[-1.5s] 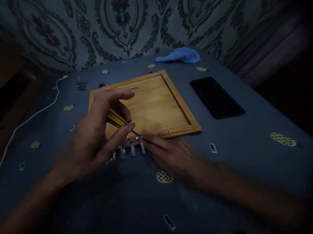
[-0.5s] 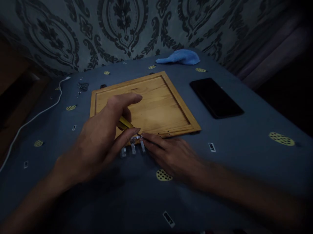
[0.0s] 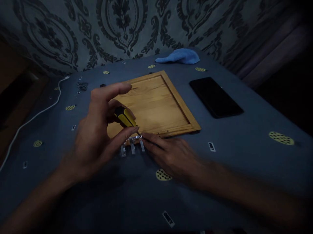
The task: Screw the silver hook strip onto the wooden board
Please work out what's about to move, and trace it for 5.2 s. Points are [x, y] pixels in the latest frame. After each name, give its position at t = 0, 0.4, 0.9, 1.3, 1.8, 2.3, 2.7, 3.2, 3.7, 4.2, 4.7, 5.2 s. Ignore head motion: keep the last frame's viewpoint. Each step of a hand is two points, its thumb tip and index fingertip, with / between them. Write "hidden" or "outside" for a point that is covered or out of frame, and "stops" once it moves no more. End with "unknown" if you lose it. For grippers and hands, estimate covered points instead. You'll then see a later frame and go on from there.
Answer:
left hand: [135, 129]/[135, 89] [135, 126]/[144, 104] [133, 125]/[143, 103] [129, 123]/[137, 99] [130, 126]/[138, 102] unknown

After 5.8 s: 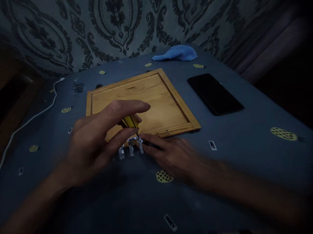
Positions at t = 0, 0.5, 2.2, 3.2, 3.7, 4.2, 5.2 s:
yellow and black screwdriver: [131, 123] [128, 119] [131, 123] [130, 125] [128, 127] [135, 129] [153, 134]
left hand: [132, 129]/[148, 106] [136, 126]/[147, 96] [138, 129]/[142, 106] [134, 131]/[141, 109] [132, 132]/[140, 111] [141, 106]/[154, 120] [174, 55]/[165, 94]

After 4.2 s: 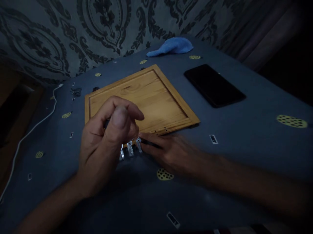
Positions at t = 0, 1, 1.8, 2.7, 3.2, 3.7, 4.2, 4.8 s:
yellow and black screwdriver: [123, 130] [139, 135] [145, 137] [138, 137] hidden hidden hidden [138, 134]
left hand: [126, 108]/[141, 120] [147, 54]/[149, 94] unknown

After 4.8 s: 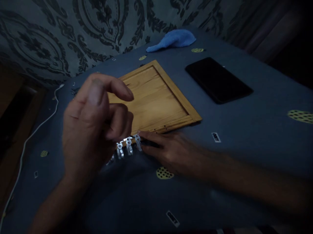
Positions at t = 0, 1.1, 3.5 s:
yellow and black screwdriver: [128, 135] [100, 129] [128, 134]
left hand: [112, 66]/[121, 100] [77, 96]/[80, 98] [113, 80]/[124, 86]

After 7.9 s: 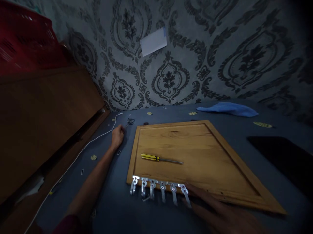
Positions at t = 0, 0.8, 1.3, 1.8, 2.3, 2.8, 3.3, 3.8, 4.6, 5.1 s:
left hand: [127, 129]/[124, 125] [126, 132]/[124, 128] [128, 131]/[126, 128] [185, 183]/[188, 187] [188, 191]/[189, 194] [189, 192]/[189, 193] [192, 193]/[191, 194] [191, 192]/[189, 194] [192, 191]/[187, 192] [192, 193]/[190, 192]
right hand: [211, 211]/[179, 199] [213, 212]/[181, 200] [207, 213]/[186, 207] [206, 216]/[184, 204] [210, 221]/[188, 207] [213, 227]/[193, 214] [212, 226]/[186, 207] [212, 228]/[188, 210] [213, 227]/[193, 214] [208, 224]/[190, 212]

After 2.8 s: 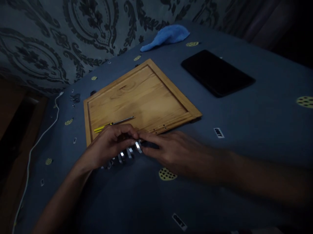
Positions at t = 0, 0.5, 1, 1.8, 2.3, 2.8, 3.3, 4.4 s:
left hand: [137, 140]/[138, 141] [137, 141]/[139, 141] [137, 140]/[139, 141] [139, 139]/[136, 141] [139, 140]/[139, 140] [138, 139]/[138, 140] [132, 140]/[144, 140] [133, 157]/[142, 149]
right hand: [161, 152]/[147, 153] [161, 152]/[143, 150] [162, 153]/[145, 151] [161, 152]/[148, 153] [158, 153]/[146, 152] [159, 151]/[147, 153] [159, 152]/[144, 152] [154, 149]/[140, 148]

